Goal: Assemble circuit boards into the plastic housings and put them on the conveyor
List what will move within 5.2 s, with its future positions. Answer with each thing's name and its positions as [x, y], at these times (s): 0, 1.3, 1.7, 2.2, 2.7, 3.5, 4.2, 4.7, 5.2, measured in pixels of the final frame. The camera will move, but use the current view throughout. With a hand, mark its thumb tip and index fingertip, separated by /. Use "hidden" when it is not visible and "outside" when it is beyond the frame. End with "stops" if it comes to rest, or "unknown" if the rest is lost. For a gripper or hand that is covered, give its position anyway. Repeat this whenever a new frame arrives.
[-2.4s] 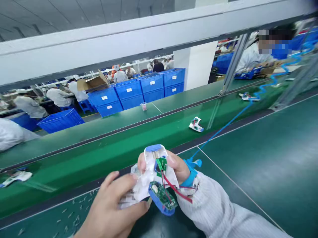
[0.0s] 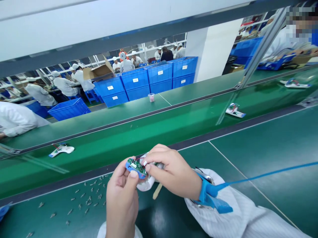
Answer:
white plastic housing with blue trim and circuit board: [142, 172] [154, 180] [155, 182] [156, 184] [153, 183] [188, 124] [210, 117] stops
white plastic housing with blue trim and circuit board: [62, 150] [62, 150] [62, 150] [62, 150] [62, 150] [62, 150] [105, 136] [157, 138] [172, 153]
left hand: [137, 164]/[135, 157] [146, 176]/[145, 161] [148, 181]/[149, 163] [150, 183]/[150, 162] [157, 188]/[150, 171] [146, 175]/[147, 166] [121, 131]/[117, 131] [143, 164]/[149, 168] [163, 180]/[180, 184]
right hand: [146, 165]/[143, 172] [156, 171]/[164, 183] [160, 172]/[165, 186] [160, 175]/[167, 188] [161, 179]/[170, 191] [193, 119]/[192, 123] [170, 133]/[170, 137] [164, 121]/[147, 138] [169, 135]/[157, 140]

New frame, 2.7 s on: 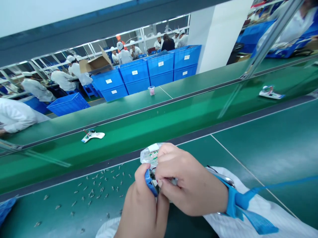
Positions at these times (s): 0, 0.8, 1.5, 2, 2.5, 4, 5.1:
white plastic housing with blue trim and circuit board: [153, 180] [190, 118] [214, 110] stops
white plastic housing with blue trim and circuit board: [93, 136] [93, 136] [104, 131] [157, 133] [177, 149] [165, 184] [146, 142]
left hand: [157, 183]/[150, 166] [146, 169]/[148, 161] [121, 126]/[117, 126] [143, 160]/[149, 163] [164, 176]/[182, 180] [170, 194]/[168, 171] [150, 154]/[143, 145]
right hand: [162, 175]/[172, 188] [196, 112]/[194, 117] [171, 127]/[171, 131] [164, 115]/[147, 133] [170, 129]/[157, 134] [152, 172]/[155, 177] [155, 142]/[150, 149]

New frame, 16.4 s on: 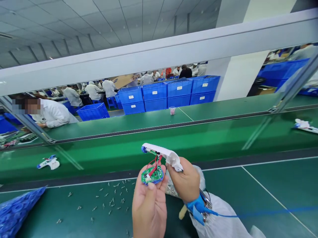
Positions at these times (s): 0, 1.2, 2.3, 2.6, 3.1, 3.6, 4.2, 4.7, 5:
white plastic housing with blue trim and circuit board: [160, 159] [164, 186] [170, 182] [170, 184] [177, 199] [178, 202] [179, 212] stops
left hand: [151, 178]/[149, 166] [165, 185]/[162, 175] [169, 178]/[168, 171] [169, 181]/[165, 173] [171, 187]/[169, 173] [173, 190]/[171, 175] [184, 214]/[170, 187] [181, 210]/[164, 185] [181, 210]/[164, 186]
right hand: [168, 161]/[168, 162] [171, 171]/[164, 171] [180, 167]/[173, 176] [179, 170]/[176, 183] [179, 186]/[192, 201] [183, 189]/[202, 200] [188, 200]/[206, 210] [185, 198]/[204, 210] [185, 198]/[205, 206]

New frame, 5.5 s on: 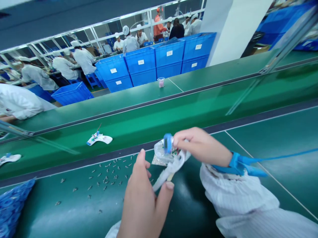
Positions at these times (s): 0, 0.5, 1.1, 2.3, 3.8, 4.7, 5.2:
white plastic housing with blue trim and circuit board: [172, 162] [191, 112] stops
white plastic housing with blue trim and circuit board: [99, 138] [102, 137] [159, 131] [188, 163] [166, 164] [166, 162] [167, 164]
left hand: [162, 175]/[144, 153] [122, 134]/[117, 133] [151, 156]/[156, 156] [177, 168]/[184, 179] [151, 153]/[151, 144] [156, 158]/[154, 147] [151, 156]/[148, 143]
right hand: [175, 141]/[178, 151] [180, 126]/[177, 125] [176, 113]/[160, 126] [189, 191]/[163, 154] [160, 138]/[151, 140] [161, 153]/[163, 163] [164, 149]/[168, 160]

